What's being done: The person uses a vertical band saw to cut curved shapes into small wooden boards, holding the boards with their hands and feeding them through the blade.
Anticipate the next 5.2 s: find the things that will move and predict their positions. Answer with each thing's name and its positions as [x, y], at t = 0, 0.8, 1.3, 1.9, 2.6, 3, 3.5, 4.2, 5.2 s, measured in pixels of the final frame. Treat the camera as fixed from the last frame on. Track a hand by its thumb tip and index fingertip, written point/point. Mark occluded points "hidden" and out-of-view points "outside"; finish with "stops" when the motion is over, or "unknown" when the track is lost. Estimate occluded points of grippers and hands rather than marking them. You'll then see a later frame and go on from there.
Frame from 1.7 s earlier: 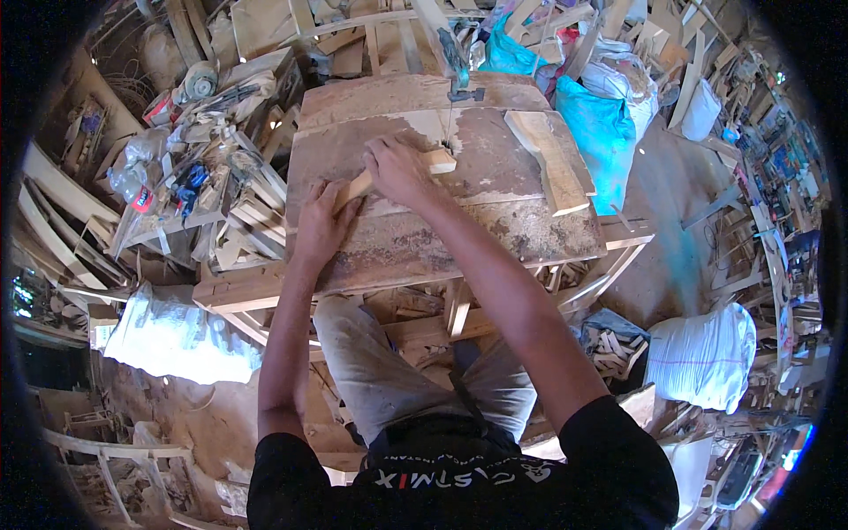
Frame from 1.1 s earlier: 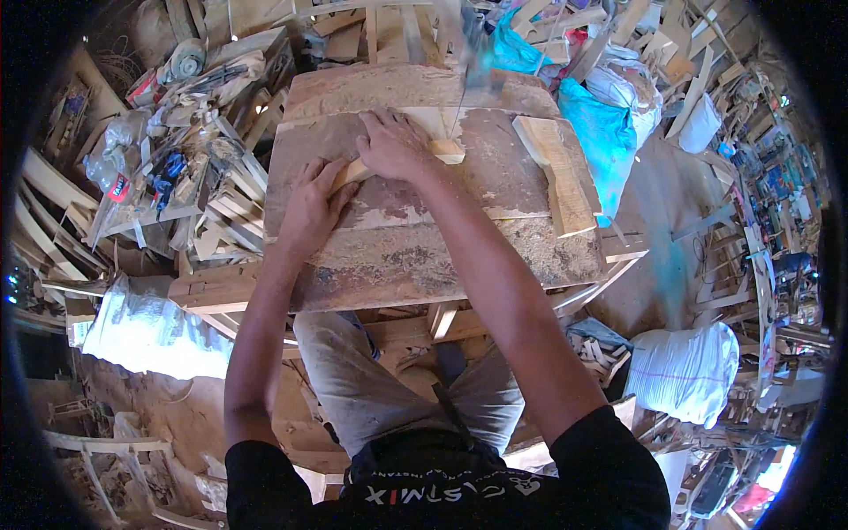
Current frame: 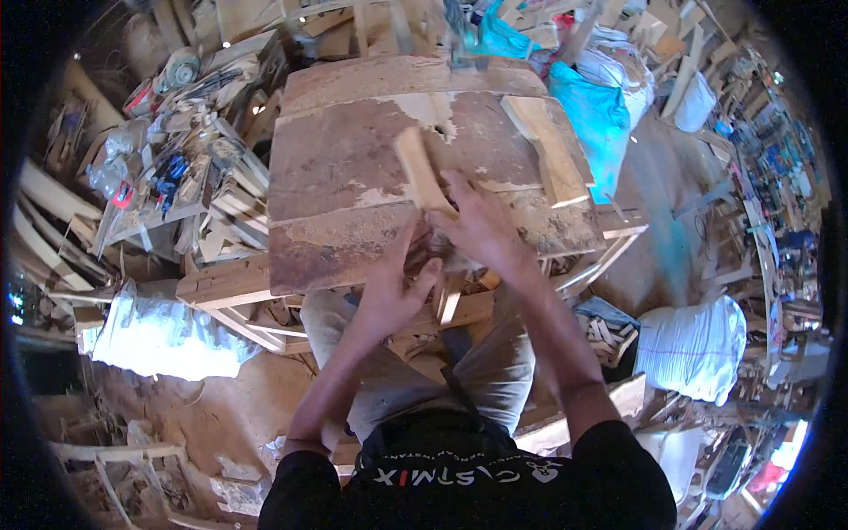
narrow curved wooden piece: [427, 185] [391, 156] [387, 142] [387, 138] stops
left hand: [436, 266]/[422, 217] [344, 180]/[339, 152] [350, 164]/[339, 142] [349, 155]/[344, 131] [349, 152]/[340, 133] [351, 154]/[338, 134] [353, 152]/[339, 131] stops
right hand: [434, 215]/[447, 185] [362, 148]/[364, 130] [353, 127]/[358, 107] [354, 123]/[363, 100] [352, 122]/[362, 96] stops

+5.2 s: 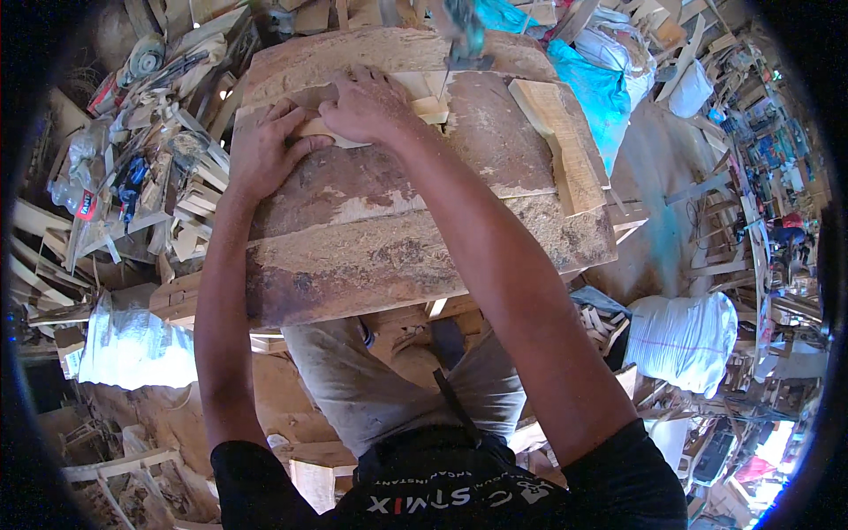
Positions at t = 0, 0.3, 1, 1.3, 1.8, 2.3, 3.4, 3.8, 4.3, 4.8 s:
narrow curved wooden piece: [371, 121] [369, 119] [368, 117] [368, 118] [369, 115] [372, 114] [369, 110] [367, 110] [361, 103] [325, 124]
left hand: [324, 141]/[311, 113] [323, 143]/[311, 116] [323, 140]/[309, 113] [324, 141]/[310, 115] [326, 142]/[310, 115] [327, 143]/[311, 116] [328, 141]/[313, 112] [326, 141]/[313, 115] [320, 134]/[309, 109] [293, 157]/[276, 130]
right hand: [329, 103]/[340, 70] [323, 104]/[339, 72] [328, 103]/[337, 69] [330, 103]/[337, 69] [331, 105]/[335, 70] [329, 106]/[335, 68] [327, 110]/[332, 73] [325, 111]/[330, 78] [322, 100]/[320, 79] [464, 182]/[469, 141]

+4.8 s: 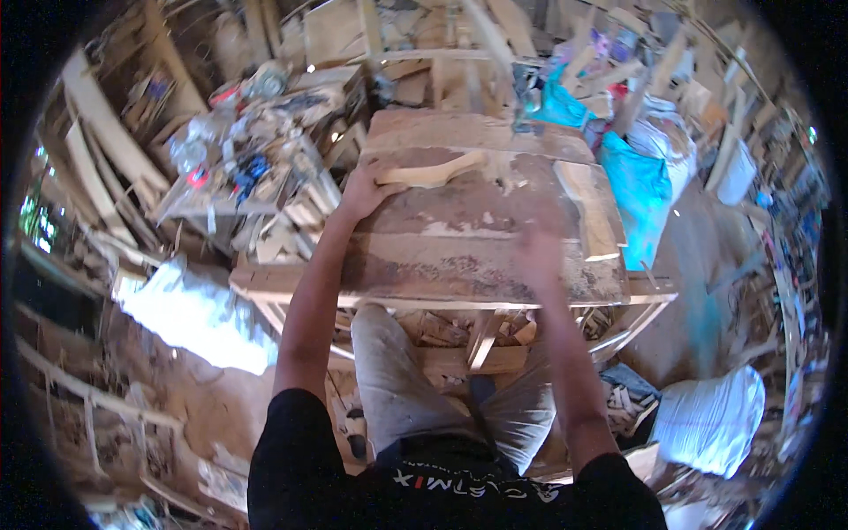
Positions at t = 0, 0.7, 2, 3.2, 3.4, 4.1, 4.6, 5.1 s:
narrow curved wooden piece: [429, 174] [434, 229] [547, 209] [555, 197] [554, 193] [555, 186] [556, 182] [557, 178]
left hand: [403, 190]/[394, 168] [401, 251]/[393, 229] [403, 189]/[390, 170] [403, 225]/[394, 200] stops
right hand: [518, 230]/[524, 201] [527, 187]/[532, 171] [557, 187]/[570, 168] [535, 178]/[545, 165] [531, 174]/[536, 157] [530, 172]/[536, 155] stops

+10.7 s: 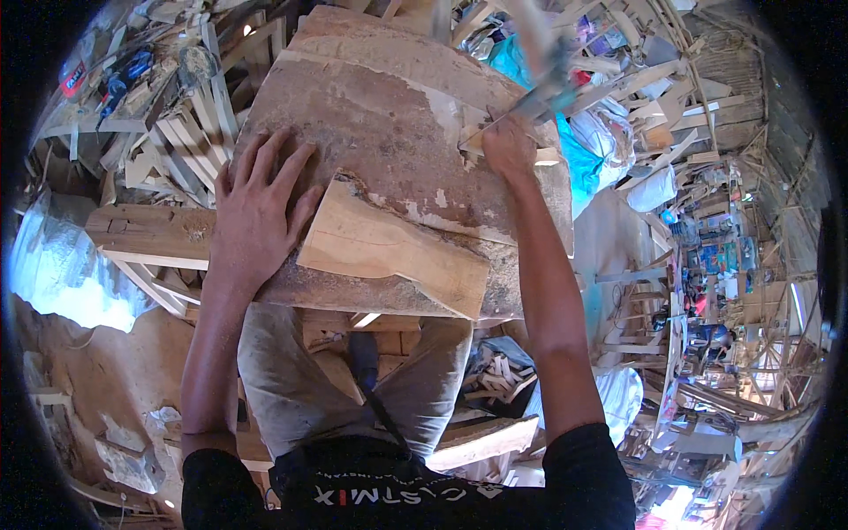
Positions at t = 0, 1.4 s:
narrow curved wooden piece: [513, 148] [532, 393]
left hand: [309, 188]/[302, 141] [307, 104]/[319, 75]
right hand: [493, 125]/[489, 107] [546, 396]/[529, 388]

